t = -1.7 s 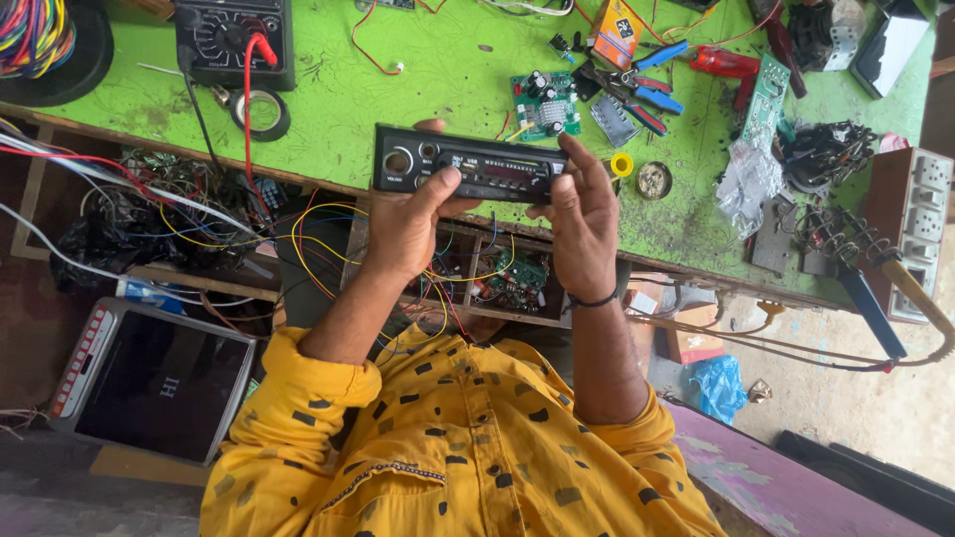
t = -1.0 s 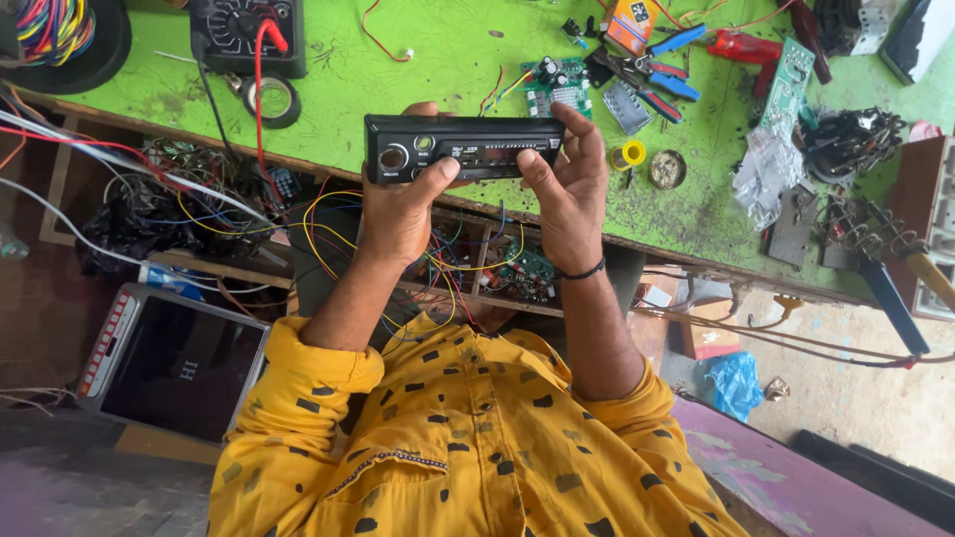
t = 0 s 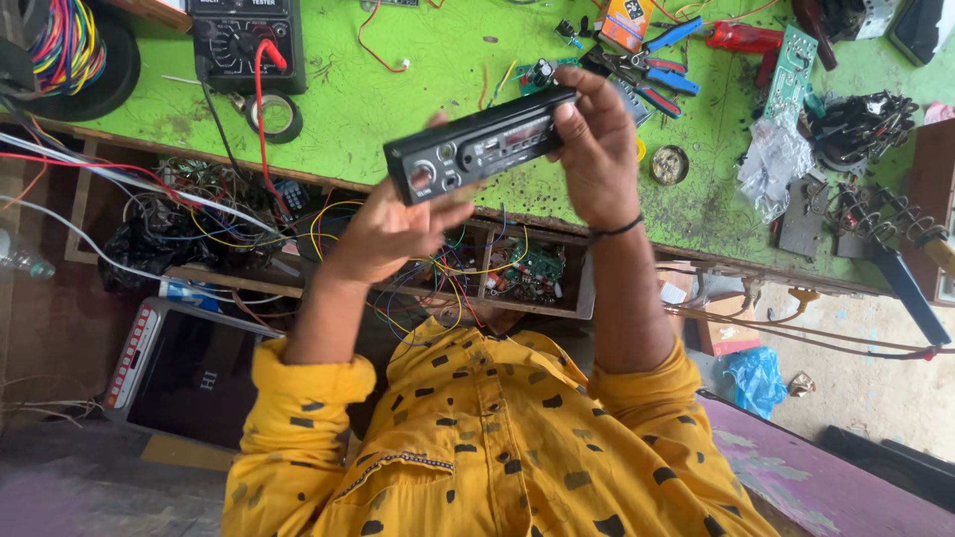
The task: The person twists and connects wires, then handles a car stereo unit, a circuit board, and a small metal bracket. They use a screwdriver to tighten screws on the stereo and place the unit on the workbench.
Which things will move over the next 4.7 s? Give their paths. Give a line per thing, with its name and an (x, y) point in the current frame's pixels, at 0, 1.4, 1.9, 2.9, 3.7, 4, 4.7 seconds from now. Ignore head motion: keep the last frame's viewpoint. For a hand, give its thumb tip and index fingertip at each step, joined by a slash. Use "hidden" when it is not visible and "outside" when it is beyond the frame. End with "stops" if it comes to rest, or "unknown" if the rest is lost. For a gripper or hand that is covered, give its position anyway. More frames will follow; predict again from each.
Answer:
black car stereo faceplate: (483, 145) (475, 188) (469, 191) (480, 200) (477, 180) (474, 185) (458, 177)
left hand: (423, 227)/(448, 143) (480, 200)/(455, 119) (467, 203)/(444, 119) (481, 206)/(477, 124) (490, 186)/(474, 106) (490, 195)/(475, 115) (487, 177)/(473, 111)
right hand: (558, 109)/(556, 76) (462, 260)/(506, 146) (464, 266)/(505, 150) (462, 274)/(526, 149) (463, 243)/(519, 124) (464, 248)/(514, 131) (452, 230)/(504, 130)

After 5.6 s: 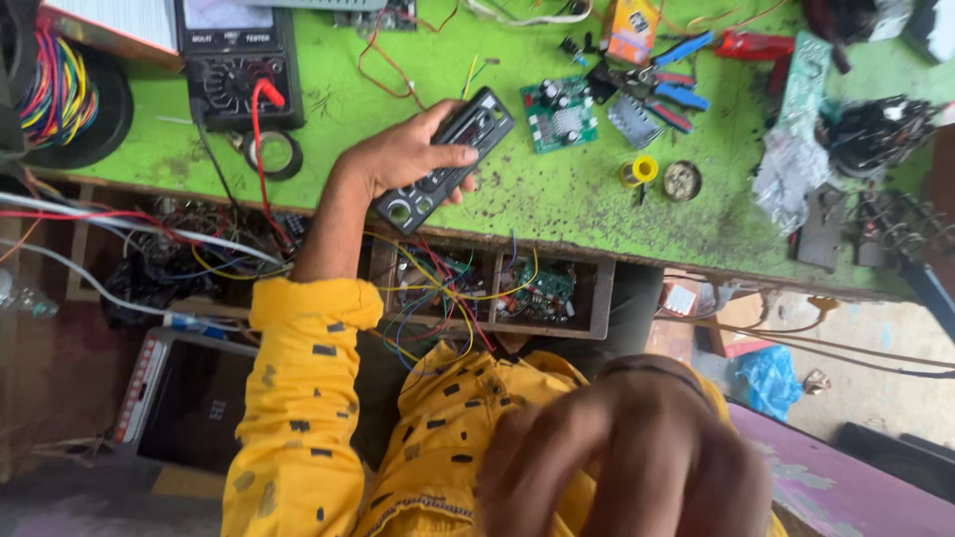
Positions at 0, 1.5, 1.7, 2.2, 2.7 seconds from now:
small yellow solder spool: (640, 170) (640, 170) (640, 170) (641, 170) (647, 139)
left hand: (477, 155)/(481, 114) (474, 154)/(480, 115) (474, 155)/(481, 115) (474, 157)/(484, 113) (475, 143)/(488, 94)
right hand: outside (641, 506)/(636, 484) (607, 518)/(591, 506) (581, 226)/(617, 186) (658, 208)/(641, 189)

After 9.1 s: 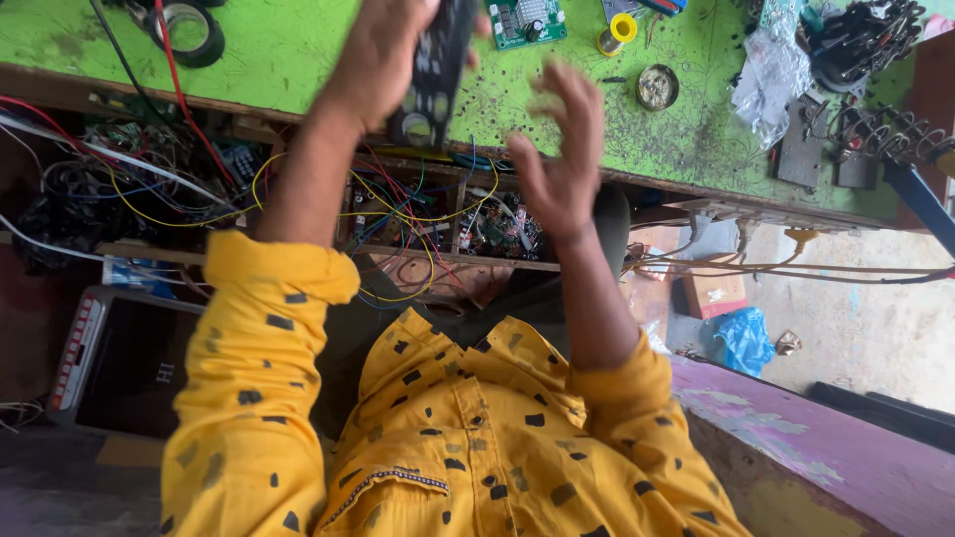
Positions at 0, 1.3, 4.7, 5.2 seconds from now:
black car stereo faceplate: (439, 52) (440, 89) hidden hidden
bunch of thin colored wires: (391, 227) (391, 227) (370, 255) (363, 353)
left hand: outside (442, 65)/(439, 12) unknown
right hand: (506, 129)/(554, 57) (428, 156)/(478, 34) (362, 279)/(342, 256) (343, 410)/(310, 390)

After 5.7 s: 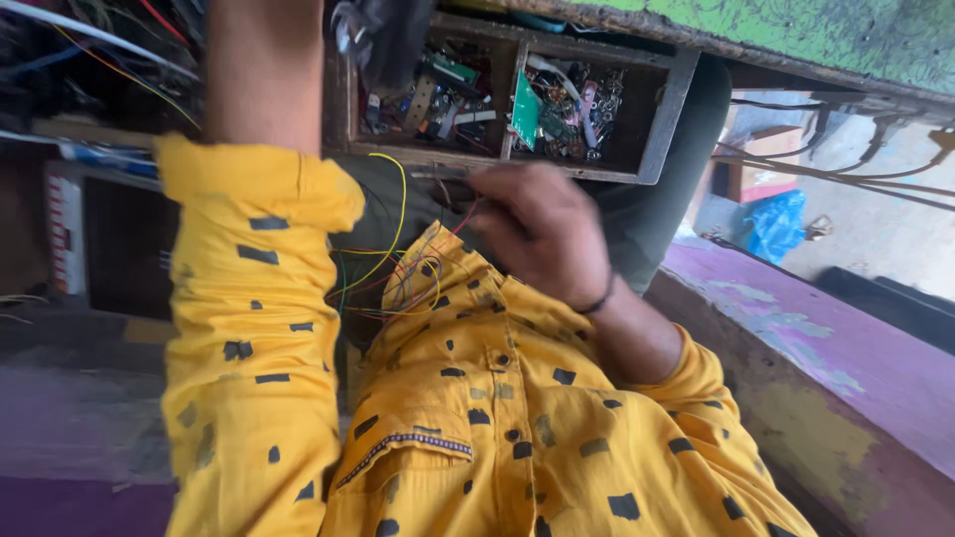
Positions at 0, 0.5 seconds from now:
black car stereo faceplate: (388, 33) (356, 187)
bunch of thin colored wires: (395, 257) (432, 297)
left hand: (378, 24)/outside (294, 226)/(385, 140)
right hand: (473, 218)/(476, 180) (456, 182)/(431, 158)

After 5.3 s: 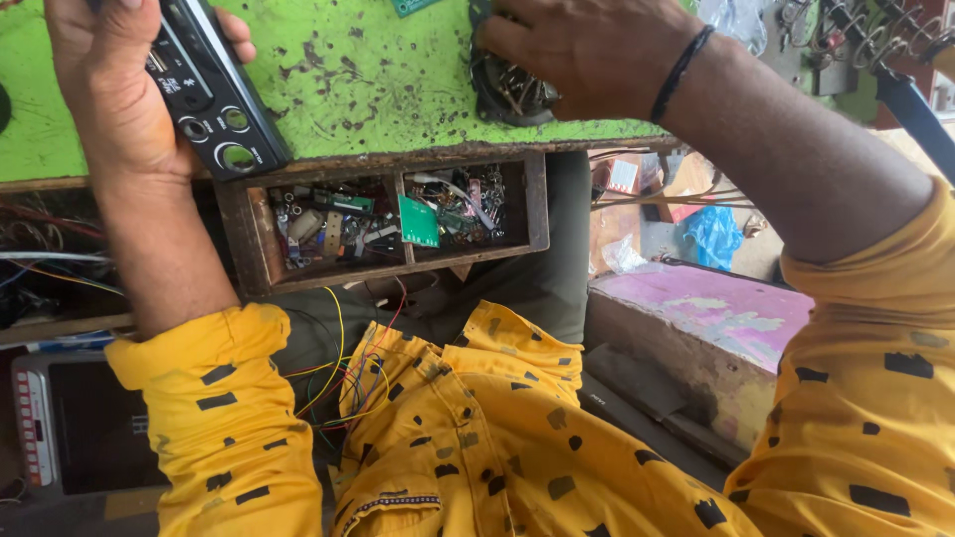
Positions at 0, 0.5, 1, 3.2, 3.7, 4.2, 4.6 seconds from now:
black car stereo faceplate: (187, 60) hidden hidden hidden hidden (248, 130) (419, 300)
small screw: hidden hidden hidden (544, 109) (581, 168) (520, 216) (485, 254)

